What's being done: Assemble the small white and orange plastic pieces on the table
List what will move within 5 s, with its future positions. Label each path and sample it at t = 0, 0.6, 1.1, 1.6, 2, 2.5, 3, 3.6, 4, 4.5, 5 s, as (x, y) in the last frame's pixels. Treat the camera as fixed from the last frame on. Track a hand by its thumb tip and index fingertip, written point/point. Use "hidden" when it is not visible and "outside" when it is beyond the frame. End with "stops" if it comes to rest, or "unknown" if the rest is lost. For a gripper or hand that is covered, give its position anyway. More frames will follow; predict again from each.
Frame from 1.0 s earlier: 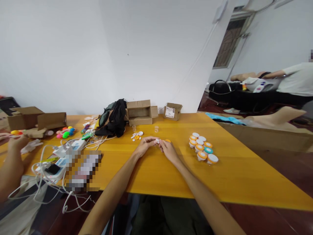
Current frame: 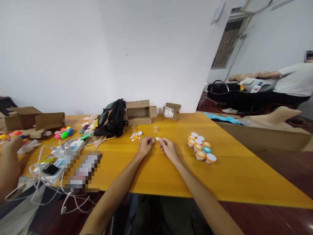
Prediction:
orange plastic cap: (167, 140) (167, 140) (167, 140) (167, 140) (167, 140) (167, 140) (167, 141) (160, 141) (158, 141) stops
right hand: (158, 138)/(158, 144) (155, 142)/(155, 143) (156, 139)/(158, 148) (157, 138)/(157, 147) (156, 143)/(155, 145) (158, 143)/(152, 141) (165, 141)/(161, 136) (156, 143)/(156, 140) (155, 142)/(155, 141) stops

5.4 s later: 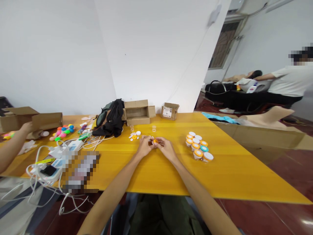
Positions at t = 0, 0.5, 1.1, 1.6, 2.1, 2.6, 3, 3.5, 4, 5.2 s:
orange plastic cap: (155, 142) (156, 140) (161, 142) (162, 141) hidden hidden hidden hidden hidden hidden
right hand: (152, 143)/(153, 140) (154, 140)/(154, 140) (161, 143)/(157, 142) (162, 143)/(157, 142) (157, 141)/(153, 142) (155, 139)/(155, 140) (155, 139)/(156, 141) (155, 140)/(155, 140) (155, 140)/(155, 140) (153, 142)/(154, 141)

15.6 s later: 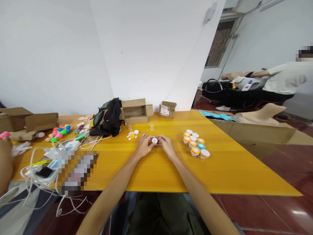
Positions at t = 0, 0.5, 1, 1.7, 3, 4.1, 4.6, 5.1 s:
left hand: (154, 144)/(156, 140) (154, 142)/(156, 139) (154, 143)/(155, 140) (153, 142)/(157, 139) (151, 141)/(154, 142) (150, 139)/(151, 141) stops
right hand: (157, 137)/(154, 138) (154, 142)/(153, 140) (159, 140)/(157, 139) (156, 141)/(154, 140) (153, 141)/(151, 140) (158, 139)/(156, 139) (157, 141)/(155, 140) (160, 141)/(153, 138)

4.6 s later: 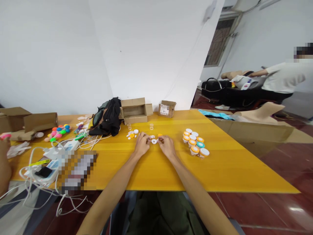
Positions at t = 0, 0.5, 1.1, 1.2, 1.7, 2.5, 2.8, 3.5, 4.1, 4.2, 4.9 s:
orange plastic cap: (160, 135) (160, 135) (159, 135) (159, 135) (159, 135) (155, 128) stops
small clear cup with orange and white lid: (186, 138) (186, 138) (184, 138) (183, 138) (182, 138) (171, 136) (168, 136) (163, 136) (159, 137) stops
left hand: (148, 140)/(151, 141) (148, 140)/(153, 138) (160, 148)/(163, 138) (161, 148)/(165, 139) (161, 144)/(164, 137) (160, 132)/(162, 129) (158, 129)/(160, 126) (151, 129)/(154, 124) (154, 139)/(154, 139) (151, 141)/(152, 141) (152, 139)/(153, 136)
right hand: (157, 140)/(155, 139) (160, 140)/(152, 137) (175, 138)/(172, 130) (176, 139)/(175, 129) (177, 138)/(172, 132) (166, 138)/(162, 132) (163, 140)/(162, 129) (162, 139)/(160, 133) (157, 141)/(156, 138) stops

